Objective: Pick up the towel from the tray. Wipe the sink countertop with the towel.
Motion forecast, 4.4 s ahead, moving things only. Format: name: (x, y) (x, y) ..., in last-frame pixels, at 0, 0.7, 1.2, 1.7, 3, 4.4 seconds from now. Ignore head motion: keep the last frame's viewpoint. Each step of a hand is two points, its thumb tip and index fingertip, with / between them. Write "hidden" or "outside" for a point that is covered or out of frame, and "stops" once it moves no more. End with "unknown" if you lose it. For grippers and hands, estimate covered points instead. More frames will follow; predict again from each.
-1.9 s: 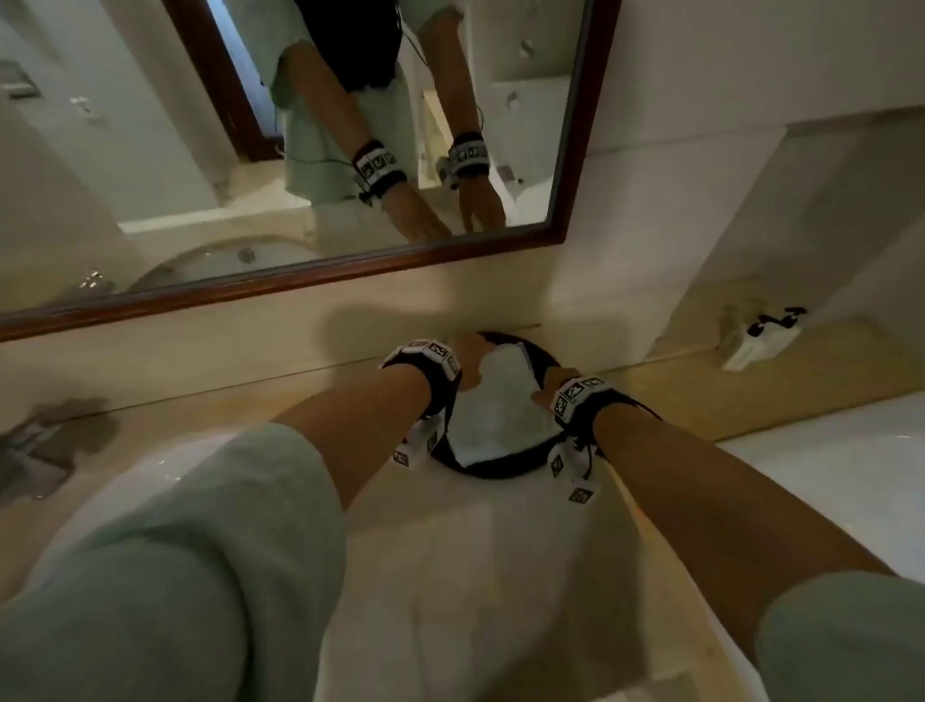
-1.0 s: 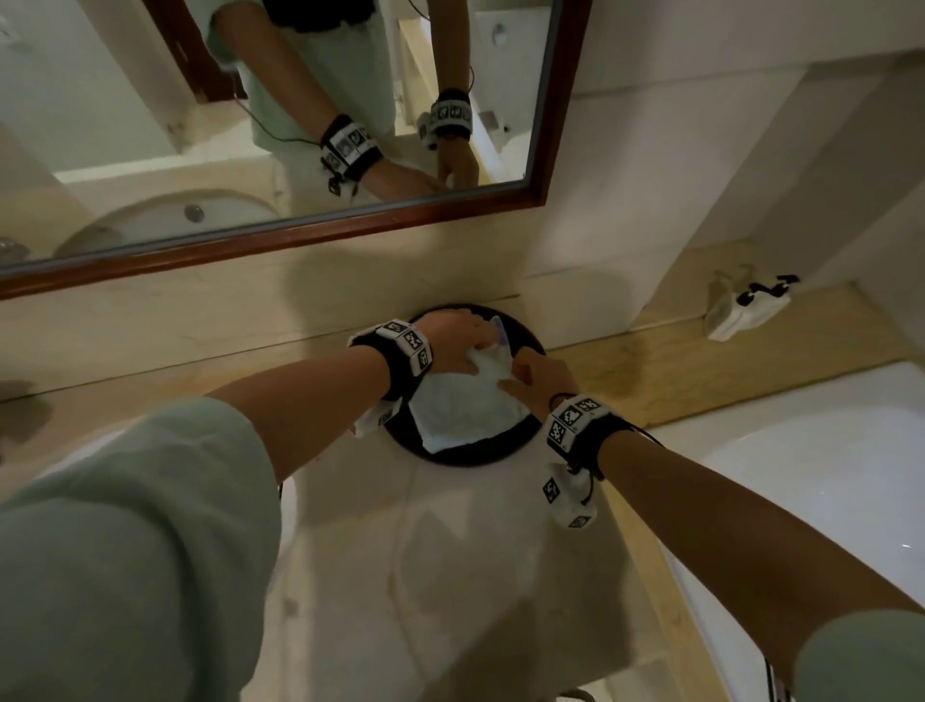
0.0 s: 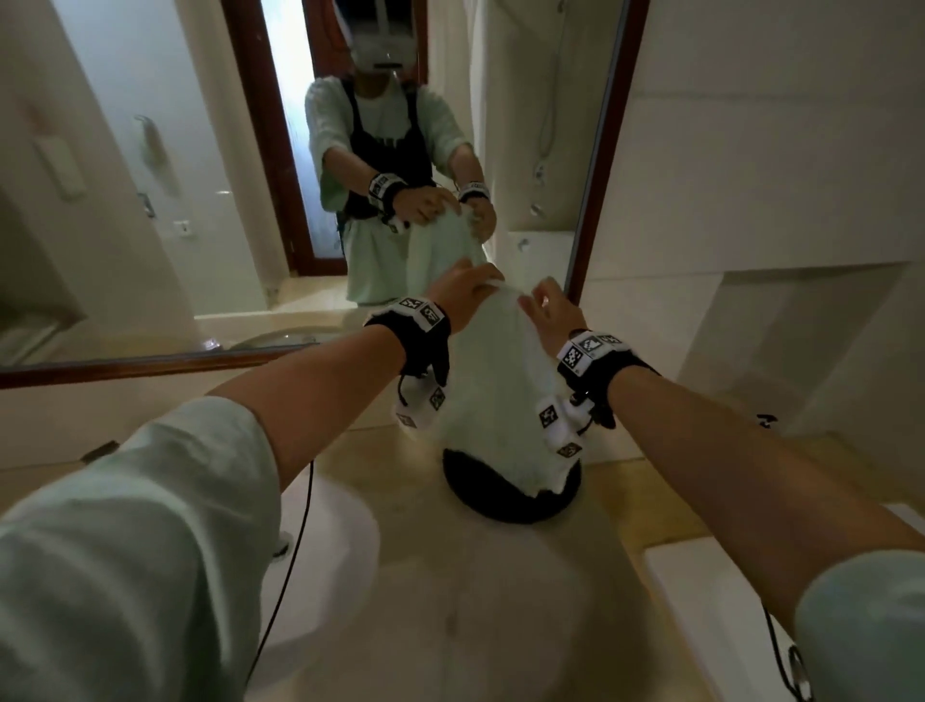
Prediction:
pale green towel: (500, 388) (467, 371) (467, 392) (500, 446) (640, 557) (550, 614)
left hand: (491, 286)/(495, 284) (474, 219)/(469, 248) (429, 338)/(432, 321) (449, 416)/(426, 376) (586, 482)/(594, 484) (423, 635)/(412, 565)
right hand: (520, 301)/(535, 311) (528, 181)/(537, 219) (562, 150)/(571, 199) (691, 264)/(689, 301) (743, 413)/(725, 428) (504, 656)/(553, 571)

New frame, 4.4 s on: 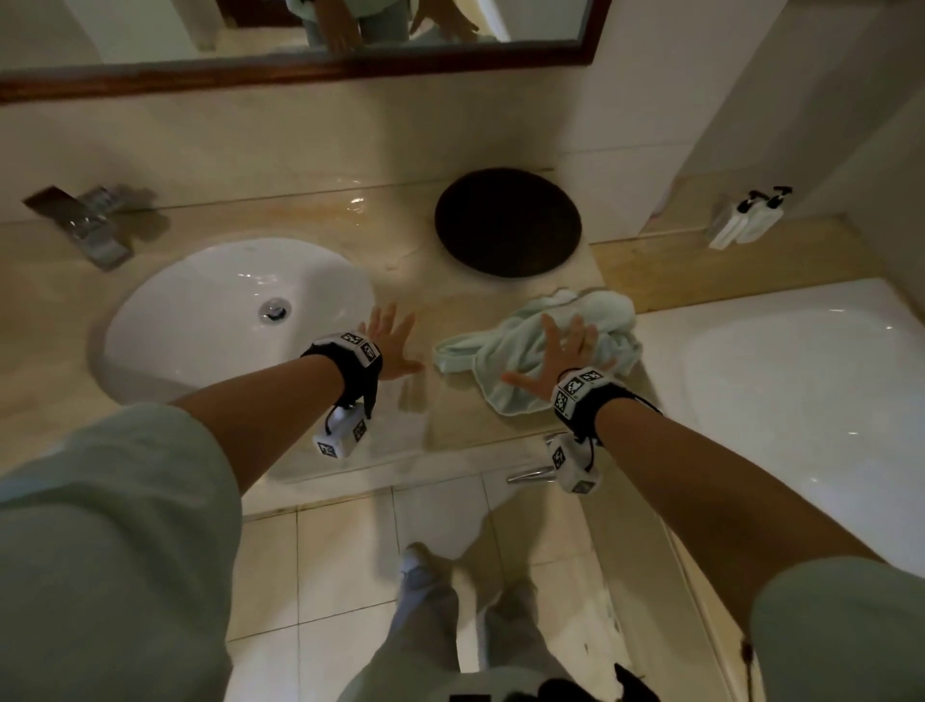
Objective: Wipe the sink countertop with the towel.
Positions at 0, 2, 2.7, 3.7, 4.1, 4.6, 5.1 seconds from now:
pale green towel: (541, 347) (560, 350) (567, 322) (567, 380) (570, 341) (568, 313) (555, 365)
right hand: (496, 378)/(546, 315) (516, 367)/(553, 323) (526, 335)/(563, 291) (515, 387)/(561, 360) (522, 341)/(569, 312) (529, 320)/(572, 282) (506, 389)/(543, 342)

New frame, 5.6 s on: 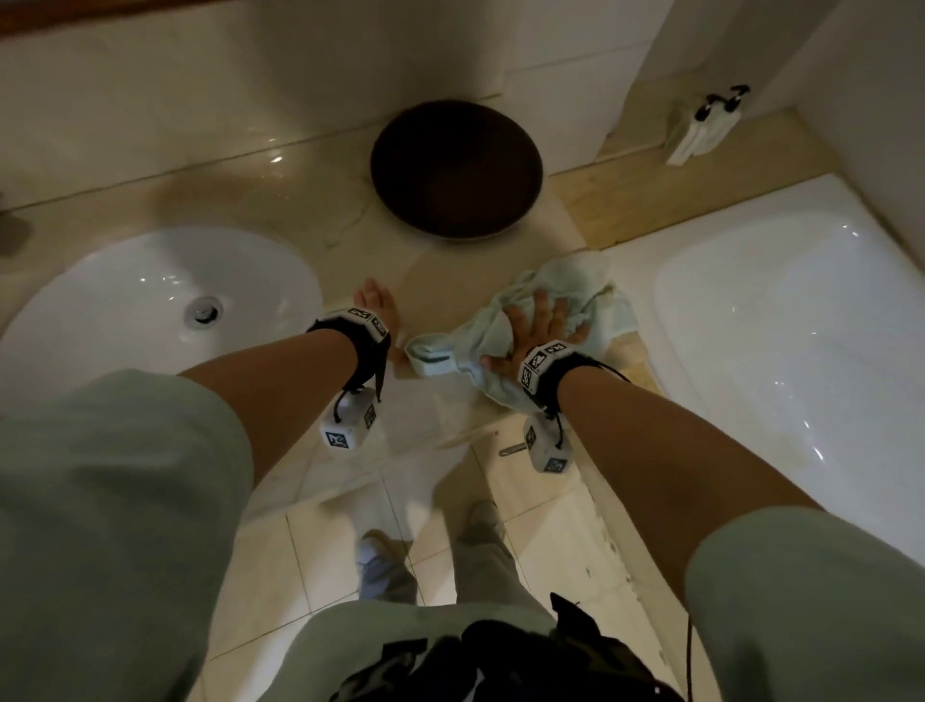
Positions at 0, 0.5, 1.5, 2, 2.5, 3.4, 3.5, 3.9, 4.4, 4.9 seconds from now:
pale green towel: (528, 329) (522, 277) (507, 330) (484, 372) (490, 342) (503, 301) (502, 303) (435, 335) (508, 337) (369, 395)
left hand: (406, 353)/(372, 287) (404, 360)/(376, 289) (403, 347)/(380, 290) (370, 371)/(363, 292) unknown
right hand: (479, 359)/(512, 304) (467, 279)/(515, 236) (453, 354)/(499, 305) (422, 413)/(464, 352) (427, 368)/(469, 313) (439, 319)/(483, 267) (436, 320)/(483, 268) (366, 361)/(405, 312) (471, 359)/(523, 280) (314, 428)/(349, 346)

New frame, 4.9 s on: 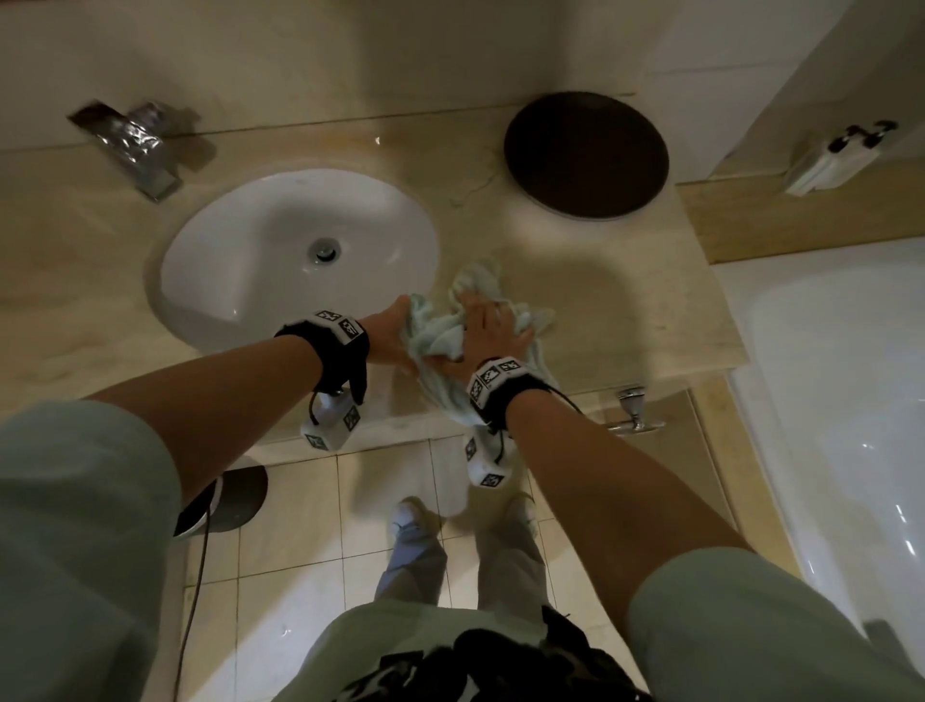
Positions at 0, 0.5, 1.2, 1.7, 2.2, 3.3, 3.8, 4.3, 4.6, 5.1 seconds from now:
pale green towel: (473, 340) (460, 339) (446, 349) (547, 331) (452, 347) (564, 295) (474, 321) (599, 305) (597, 304) (527, 333)
left hand: (431, 372)/(407, 299) (402, 409)/(361, 316) (378, 426)/(326, 346) (381, 425)/(329, 347) (379, 430)/(328, 350) (381, 425)/(335, 357) (384, 429)/(340, 376) stops
right hand: (421, 358)/(463, 293) (428, 362)/(459, 296) (417, 369)/(434, 305) (518, 337)/(561, 296) (425, 371)/(444, 311) (544, 301)/(575, 264) (441, 340)/(469, 291) (577, 309)/(614, 278) (565, 311)/(608, 285) (501, 344)/(523, 294)

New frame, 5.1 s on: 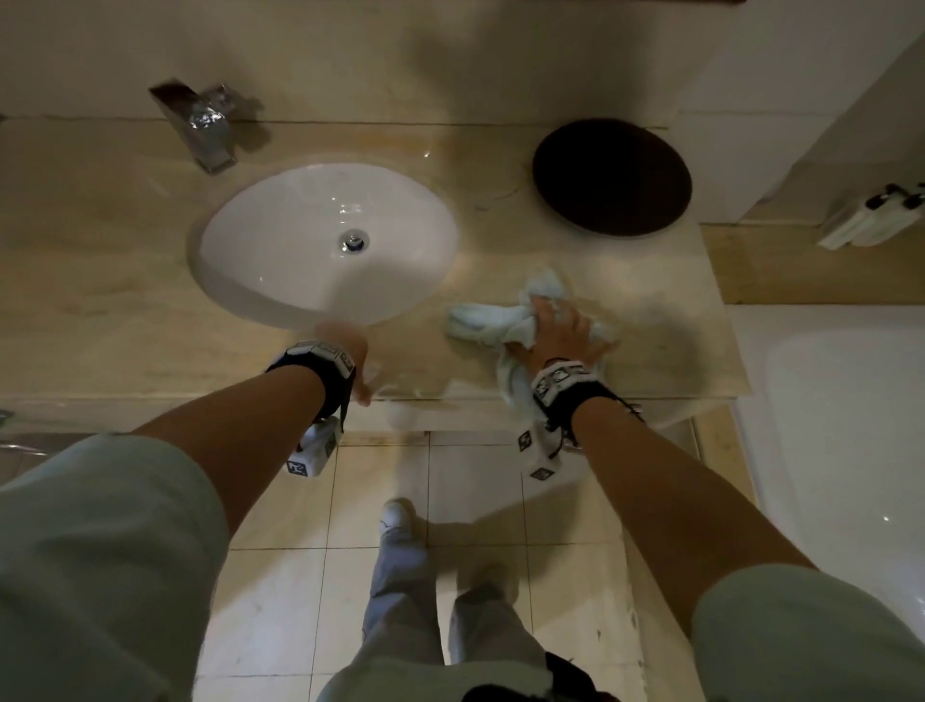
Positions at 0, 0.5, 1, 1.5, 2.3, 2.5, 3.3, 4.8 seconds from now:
pale green towel: (528, 333) (505, 322) (484, 314) (483, 240) (496, 255) (493, 253) (467, 154) (623, 298)
left hand: (376, 402)/(346, 352) (377, 398)/(343, 342) (414, 310)/(402, 300) (410, 247)/(407, 241) (430, 203)/(426, 217) (430, 206)/(430, 216) (385, 183)/(393, 188) (468, 218)/(476, 221)
right hand: (500, 339)/(528, 295) (474, 335)/(506, 293) (458, 319)/(485, 274) (456, 250)/(478, 203) (474, 265)/(483, 220) (469, 266)/(482, 222) (446, 141)/(478, 121) (603, 295)/(649, 279)

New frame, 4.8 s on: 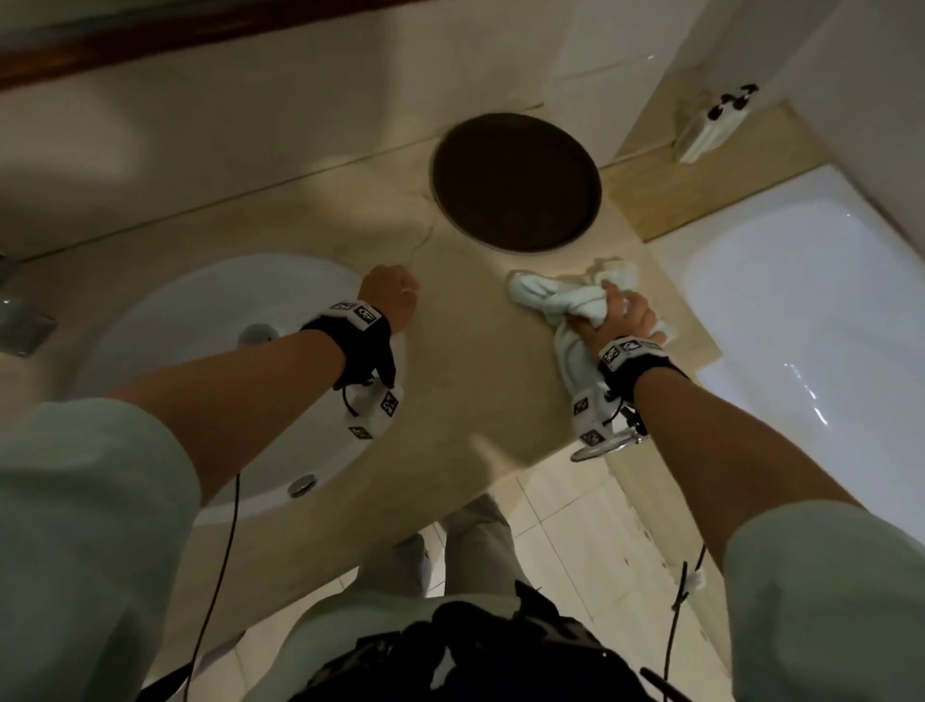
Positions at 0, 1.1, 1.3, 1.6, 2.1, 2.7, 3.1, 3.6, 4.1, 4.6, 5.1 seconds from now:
pale green towel: (590, 311) (570, 314) (625, 302) (602, 301) (515, 325) (443, 350) (444, 323) (408, 266) (369, 214) (363, 199) (252, 219)
left hand: (405, 288)/(411, 284) (391, 286)/(390, 279) (391, 281)/(392, 274) (400, 289)/(402, 281) (396, 295)/(395, 284) (365, 291)/(367, 281) (344, 275)/(347, 264) (298, 288)/(299, 278) (257, 298)/(262, 288) (233, 301)/(238, 290) (169, 352)/(174, 340)
right hand: (571, 316)/(605, 282) (561, 319)/(575, 274) (618, 305)/(652, 273) (569, 305)/(610, 275) (478, 339)/(510, 290) (404, 384)/(423, 309) (411, 332)/(429, 282) (373, 267)/(401, 224) (343, 191)/(392, 171) (336, 181)/(390, 166) (187, 218)/(256, 183)

